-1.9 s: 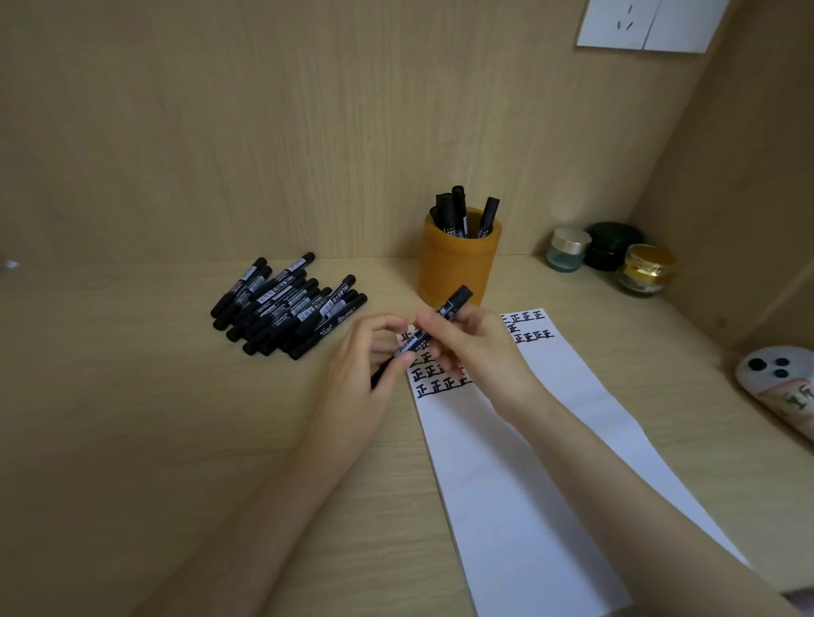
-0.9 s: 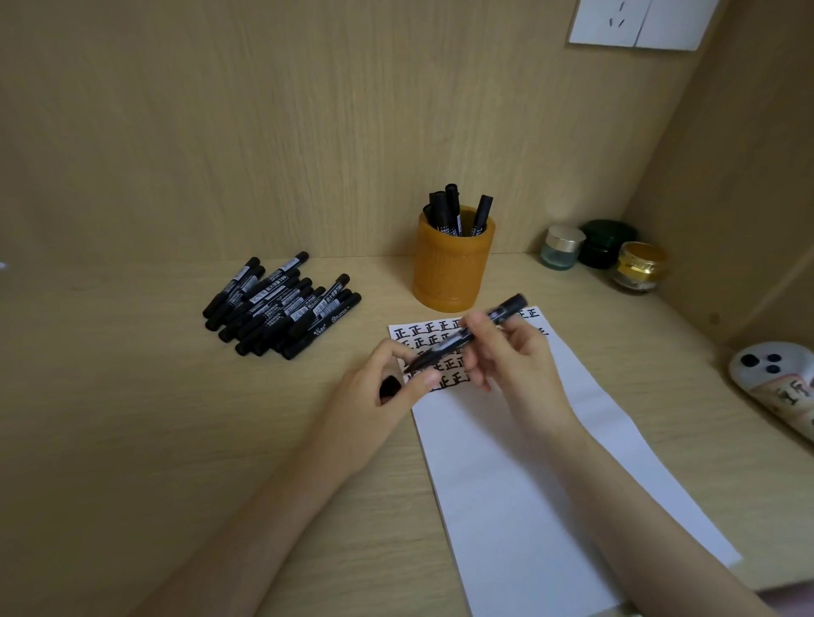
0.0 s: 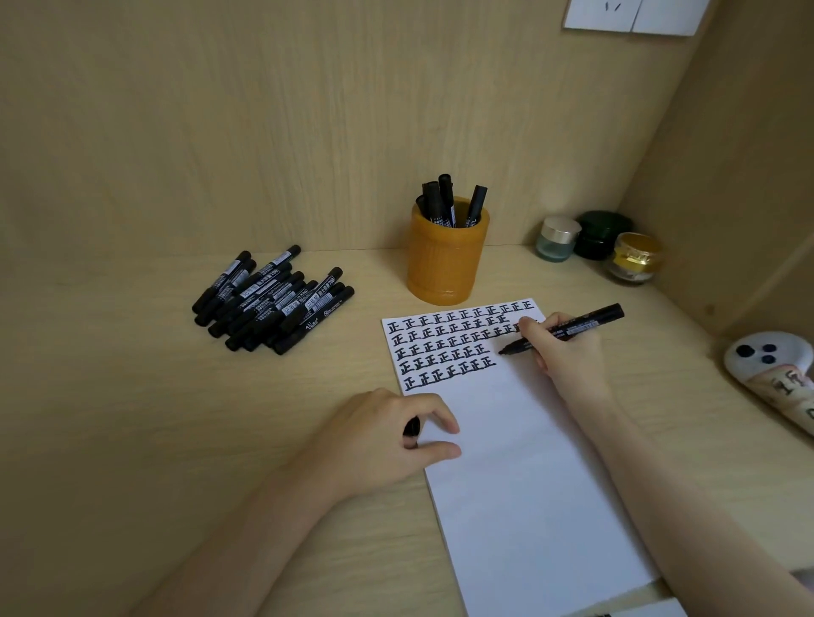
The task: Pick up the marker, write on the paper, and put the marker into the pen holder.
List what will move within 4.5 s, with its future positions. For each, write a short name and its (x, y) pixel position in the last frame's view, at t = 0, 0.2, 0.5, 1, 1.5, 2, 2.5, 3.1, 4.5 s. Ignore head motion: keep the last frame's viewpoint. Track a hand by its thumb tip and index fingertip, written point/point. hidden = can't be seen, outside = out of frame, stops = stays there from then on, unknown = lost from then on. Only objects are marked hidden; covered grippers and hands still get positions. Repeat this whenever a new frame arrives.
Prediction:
black marker: (563, 329) (559, 331) (555, 331) (559, 332) (560, 332) (559, 331) (561, 333) (567, 331) (494, 362)
left hand: (465, 449)/(458, 433) (465, 449)/(458, 433) (464, 449)/(458, 433) (463, 448)/(457, 434) (463, 449)/(457, 433) (464, 449)/(456, 432) (463, 449)/(457, 433) (465, 449)/(458, 433) (452, 410)/(445, 389)
right hand: (522, 321)/(538, 341) (517, 322)/(533, 342) (513, 320)/(529, 344) (521, 321)/(534, 340) (522, 327)/(535, 343) (519, 323)/(533, 344) (520, 328)/(534, 344) (529, 329)/(544, 346) (461, 367)/(480, 368)

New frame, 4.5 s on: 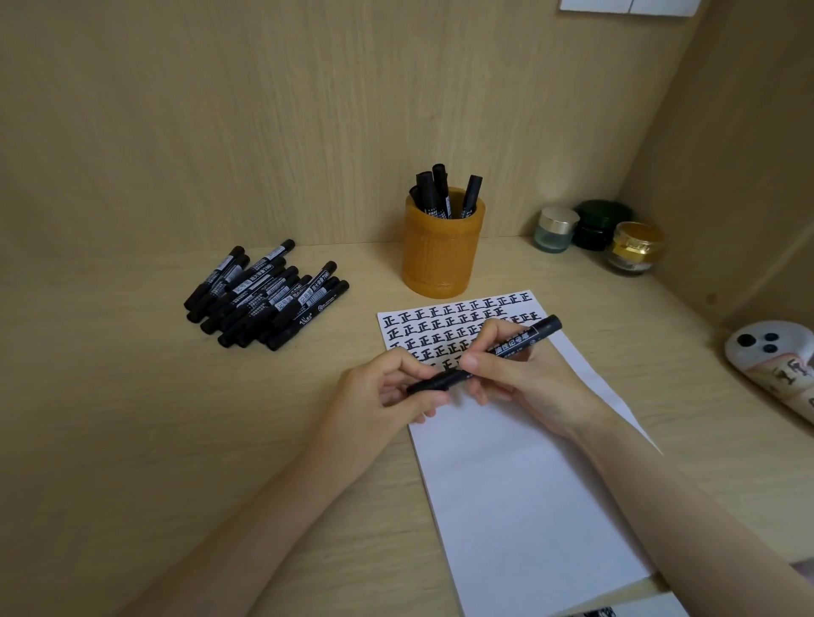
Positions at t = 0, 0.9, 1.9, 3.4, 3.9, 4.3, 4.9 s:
black marker: (490, 355) (454, 334) (431, 353) (455, 192) stops
black marker: (309, 315) (309, 315) (309, 315) (309, 315) (322, 316) (375, 302) (430, 346)
left hand: (447, 404)/(440, 383) (425, 359)/(421, 347) (423, 356)/(418, 349) (308, 340)/(306, 312) (312, 344)/(304, 322) (342, 313)/(353, 297) (426, 363)/(434, 376)
right hand: (456, 360)/(475, 361) (479, 316)/(479, 281) (433, 349)/(426, 339) (462, 256)/(448, 239) (454, 329)/(434, 324) (423, 317)/(419, 326) (417, 329)/(426, 371)

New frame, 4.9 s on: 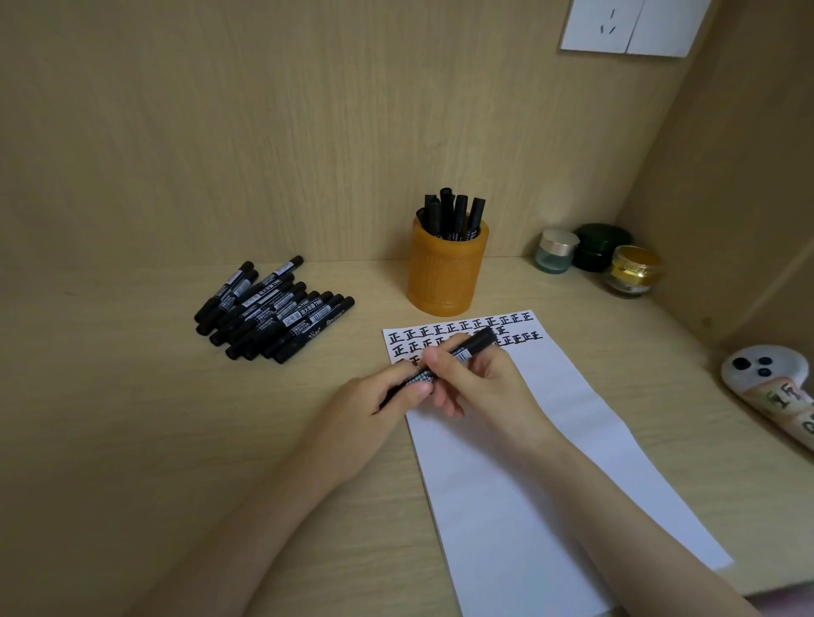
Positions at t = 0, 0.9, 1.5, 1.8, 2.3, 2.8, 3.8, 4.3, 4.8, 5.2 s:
black marker: (439, 366) (573, 336) (564, 340) (569, 339) (569, 342) (571, 340) (576, 341) (573, 335) (516, 360) (472, 368)
left hand: (432, 381)/(438, 393) (459, 447)/(451, 436) (458, 447)/(451, 437) (458, 448)/(451, 436) (458, 449)/(451, 436) (457, 448)/(450, 437) (457, 449)/(450, 436) (432, 403)/(448, 381) (441, 409)/(417, 388) (438, 407)/(424, 381)
right hand: (424, 347)/(431, 389) (531, 329)/(545, 350) (522, 331)/(534, 350) (529, 331)/(540, 350) (531, 336)/(546, 354) (531, 333)/(544, 351) (538, 337)/(555, 353) (548, 306)/(546, 332) (488, 330)/(508, 367) (448, 351)/(457, 373)

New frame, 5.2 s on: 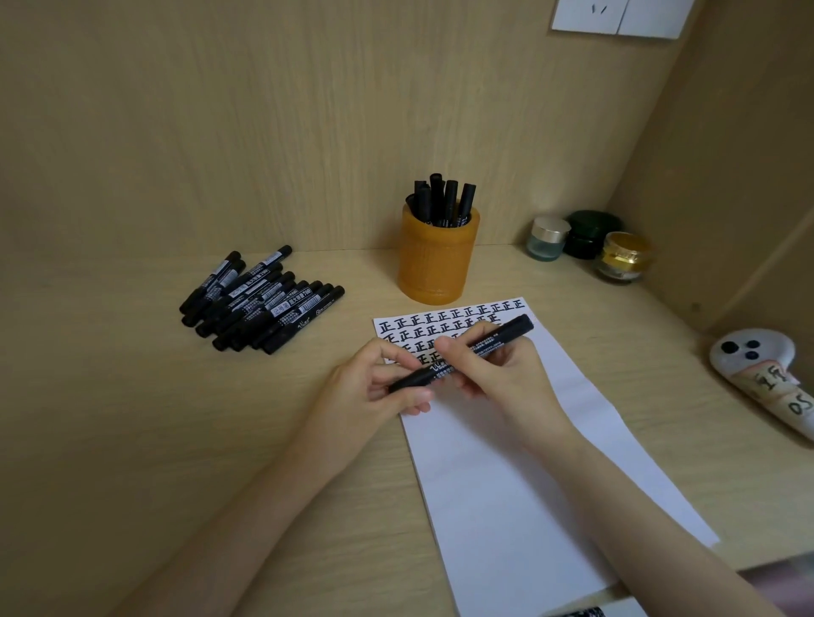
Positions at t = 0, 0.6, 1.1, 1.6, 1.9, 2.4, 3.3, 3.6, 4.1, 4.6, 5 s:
black marker: (462, 354) (455, 355) (427, 338) (465, 230) (470, 149) (448, 202) stops
black marker: (304, 319) (304, 319) (304, 319) (304, 319) (304, 319) (304, 319) (322, 337) (395, 324) (427, 342) (430, 350) (508, 316)
left hand: (429, 395)/(415, 369) (424, 392)/(407, 380) (422, 362)/(400, 354) (414, 353)/(413, 352) (407, 354)/(413, 357) (385, 340)/(389, 341) (315, 350)/(307, 324) (374, 333)/(388, 321) (403, 360)/(401, 376) (419, 364)/(412, 390) (442, 400)/(418, 399)
right hand: (438, 338)/(448, 360) (425, 340)/(438, 366) (461, 326)/(433, 306) (457, 227)/(480, 178) (466, 150)/(492, 93) (454, 203)/(446, 175) (453, 311)/(433, 292) (410, 324)/(406, 319) (411, 328)/(405, 350) (419, 332)/(418, 354) (504, 292)/(486, 305)

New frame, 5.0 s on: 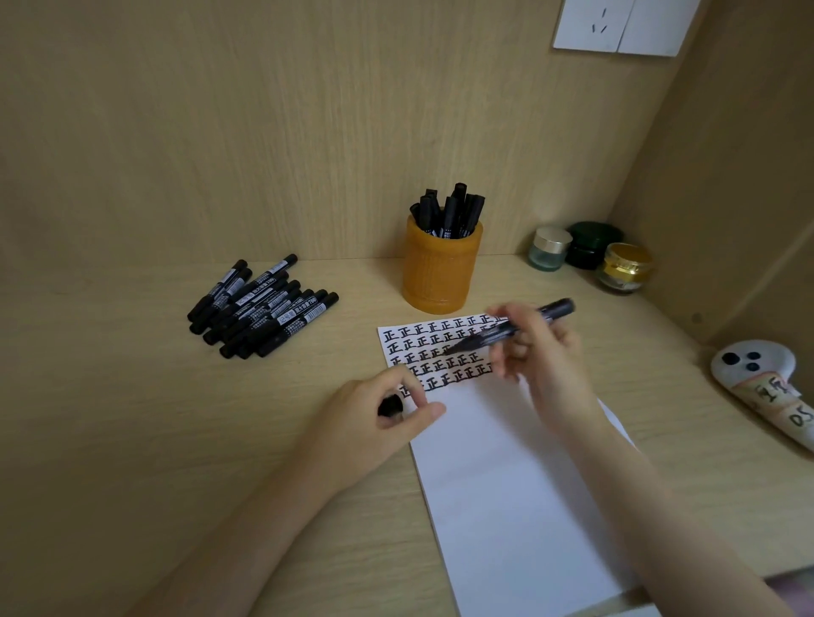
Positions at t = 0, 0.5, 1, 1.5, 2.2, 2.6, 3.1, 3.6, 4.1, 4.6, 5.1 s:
black marker: (511, 327) (570, 330) (573, 335) (568, 337) (572, 337) (571, 337) (568, 337) (570, 338) (581, 336) (558, 327) (500, 353)
left hand: (446, 410)/(422, 408) (458, 449)/(450, 434) (456, 450)/(448, 434) (457, 450)/(447, 434) (455, 449)/(449, 434) (455, 452)/(447, 433) (455, 450)/(448, 433) (455, 450)/(447, 432) (453, 449)/(447, 435) (436, 411)/(434, 382) (440, 414)/(425, 384)
right hand: (507, 303)/(489, 316) (531, 320)/(536, 336) (538, 329)/(551, 347) (530, 327)/(545, 348) (538, 335)/(549, 349) (540, 334)/(551, 349) (535, 333)/(549, 350) (534, 337)/(541, 351) (549, 333)/(558, 345) (535, 310)/(543, 335) (475, 327)/(476, 358)

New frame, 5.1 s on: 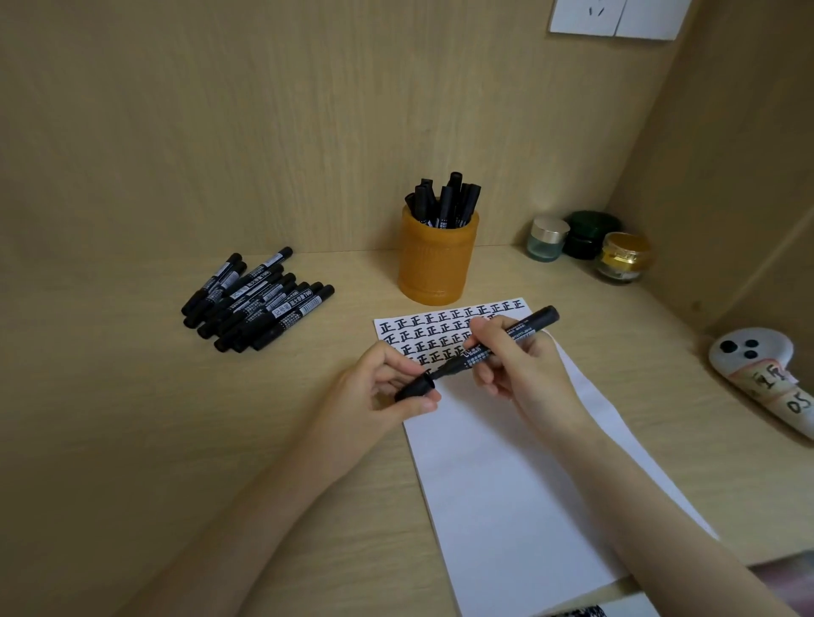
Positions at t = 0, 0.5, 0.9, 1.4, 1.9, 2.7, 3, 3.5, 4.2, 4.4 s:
black marker: (496, 342) (453, 348) (443, 344) (425, 340) (441, 289) (448, 197) (426, 193) (431, 199) stops
black marker: (294, 317) (294, 317) (294, 317) (294, 317) (294, 317) (294, 317) (294, 317) (294, 317) (316, 316) (322, 323)
black marker: (284, 313) (284, 313) (284, 313) (284, 313) (284, 313) (284, 313) (284, 313) (284, 313) (303, 312) (309, 317)
left hand: (436, 405)/(421, 375) (425, 387)/(412, 377) (414, 378)/(405, 373) (406, 355)/(404, 357) (398, 342)/(407, 347) (389, 352)/(393, 355) (386, 350)/(392, 352) (357, 341)/(364, 334) (292, 344)/(286, 318) (306, 348)/(294, 329)
right hand: (471, 317)/(472, 348) (432, 332)/(449, 367) (418, 333)/(429, 349) (448, 316)/(449, 288) (428, 295)/(437, 274) (442, 202)/(452, 156) (437, 202)/(425, 159) (462, 223)/(461, 171) (436, 329)/(413, 317) (438, 332)/(416, 322)

